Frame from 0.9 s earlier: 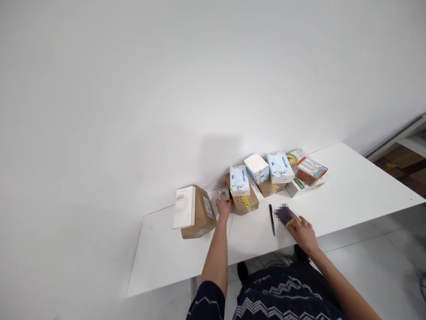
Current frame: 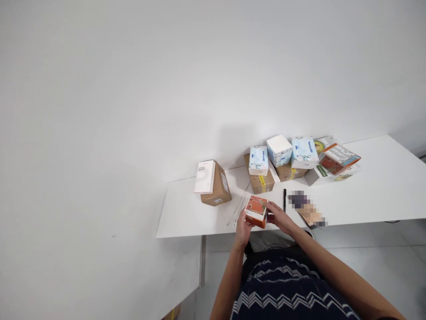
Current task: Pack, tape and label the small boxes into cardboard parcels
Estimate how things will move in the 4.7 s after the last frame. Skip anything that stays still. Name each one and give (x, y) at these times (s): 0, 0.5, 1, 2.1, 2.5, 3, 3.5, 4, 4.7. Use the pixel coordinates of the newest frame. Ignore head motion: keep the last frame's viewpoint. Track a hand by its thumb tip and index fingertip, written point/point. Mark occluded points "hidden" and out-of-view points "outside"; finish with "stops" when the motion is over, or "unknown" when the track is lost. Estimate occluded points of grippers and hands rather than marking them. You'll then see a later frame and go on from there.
small orange box: (256, 211) (261, 212) (258, 207) (262, 206) (260, 206) (261, 208) (263, 209) (261, 219) (258, 207)
left hand: (245, 211)/(250, 206) (257, 212)/(254, 206) (256, 211)/(251, 206) (253, 211)/(251, 207) (256, 209)/(254, 206) (260, 209)/(250, 201) (258, 207)/(254, 202) (252, 209)/(251, 211) (247, 205)/(249, 204)
right hand: (264, 203)/(261, 203) (270, 203)/(264, 209) (265, 201)/(263, 204) (271, 201)/(267, 204) (269, 201)/(264, 209) (272, 202)/(269, 205) (270, 201)/(266, 205) (267, 203)/(267, 211) (269, 199)/(265, 203)

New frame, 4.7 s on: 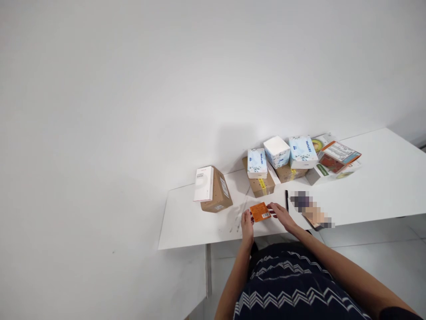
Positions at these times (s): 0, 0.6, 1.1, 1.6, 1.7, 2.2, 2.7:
black marker pen: (287, 202) (287, 202) (282, 206) (281, 204) (274, 209) (272, 212) (281, 206)
left hand: (248, 210)/(251, 209) (254, 212)/(248, 208) (261, 221)/(262, 213) (266, 226)/(266, 212) stops
right hand: (271, 204)/(267, 207) (274, 202)/(273, 204) (282, 209)/(284, 211) (271, 200)/(268, 200) (265, 205)/(262, 204) (263, 208)/(264, 210) (272, 202)/(271, 206)

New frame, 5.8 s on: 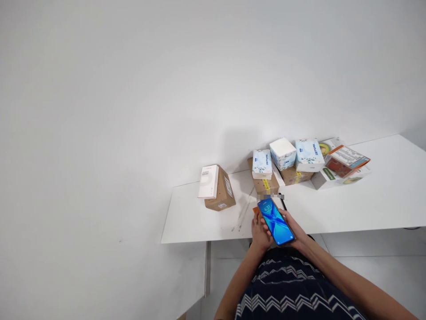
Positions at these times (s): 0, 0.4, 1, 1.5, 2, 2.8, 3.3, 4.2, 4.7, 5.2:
smartphone with patterned case: (276, 221) (312, 214) (322, 214) stops
small orange box: (257, 212) (264, 212) (253, 205) (239, 178) stops
blue and white tissue pack: (262, 164) (262, 164) (262, 164) (262, 164) (263, 161) (255, 222) (260, 224) (266, 216) (269, 213) (265, 213)
left hand: (271, 226)/(268, 215) (268, 225)/(266, 210) (259, 209)/(251, 198) (241, 180)/(238, 169) (273, 173)/(260, 161) (243, 226)/(244, 217) (247, 218)/(254, 218) (260, 218)/(256, 214) (257, 218)/(256, 212) (259, 223)/(258, 220)
right hand: (275, 211)/(264, 214) (311, 205)/(309, 204) (308, 212)/(315, 204) (308, 214)/(311, 208) (303, 213)/(303, 207) (274, 212)/(270, 211) (274, 220)/(272, 219) (280, 216)/(272, 210) (282, 215)/(280, 207) (280, 210)/(277, 208)

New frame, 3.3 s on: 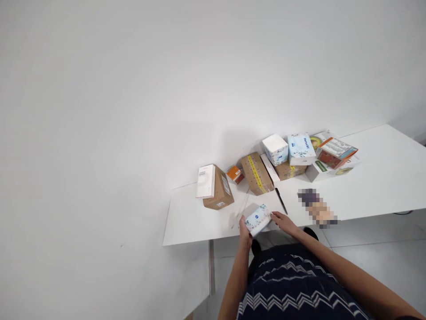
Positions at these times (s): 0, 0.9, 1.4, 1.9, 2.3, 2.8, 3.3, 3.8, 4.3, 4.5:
blue and white tissue pack: (258, 220) (263, 212) (266, 209) (262, 209) (259, 209) (267, 206) stops
left hand: (245, 215)/(252, 215) (256, 214)/(254, 210) (254, 214)/(253, 209) (257, 219)/(256, 216) (258, 219)/(255, 209) unknown
right hand: (271, 215)/(269, 215) (276, 210)/(269, 205) (278, 209)/(277, 202) (276, 205)/(274, 203) (271, 209)/(269, 212) (279, 205)/(275, 207) (275, 205)/(270, 208) (277, 202)/(274, 207) (283, 206)/(285, 205) (283, 208)/(284, 210)

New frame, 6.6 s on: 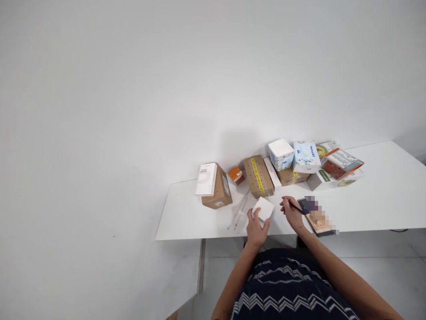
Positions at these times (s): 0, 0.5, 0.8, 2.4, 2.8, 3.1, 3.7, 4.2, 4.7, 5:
smartphone with patterned case: (317, 217) (317, 217) (316, 215) (269, 227) (269, 227) (269, 225) (305, 210) (314, 210) stops
black marker pen: (294, 206) (284, 213) (284, 208) stops
blue and white tissue pack: (263, 210) (264, 210) (263, 210) hidden hidden (270, 204) (255, 212) (241, 193) (237, 181) (237, 183)
right hand: (283, 200)/(281, 200) (291, 210)/(288, 200) (305, 212)/(314, 206) (270, 215)/(256, 217) (270, 215)/(256, 218) (269, 213)/(255, 216) (309, 203)/(299, 201) (305, 208)/(311, 200) (289, 203)/(289, 197) (270, 194)/(271, 185)

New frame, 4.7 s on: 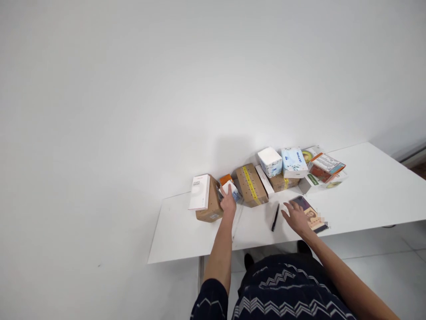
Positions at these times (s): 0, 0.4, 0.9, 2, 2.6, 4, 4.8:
cardboard box with yellow tape: (250, 185) (251, 185) (252, 215) (247, 217) (249, 218) (254, 227) (252, 232)
left hand: (233, 197)/(229, 185) (246, 205)/(244, 197) (231, 221)/(230, 220) (232, 227)/(230, 217) (255, 230)/(252, 220) (229, 228)/(227, 223) (217, 231)/(213, 219)
right hand: (284, 210)/(284, 204) (264, 202)/(265, 192) (259, 245)/(257, 245) (271, 214)/(267, 215) (271, 213)/(264, 215) (278, 219)/(276, 215) (275, 219)/(269, 220)

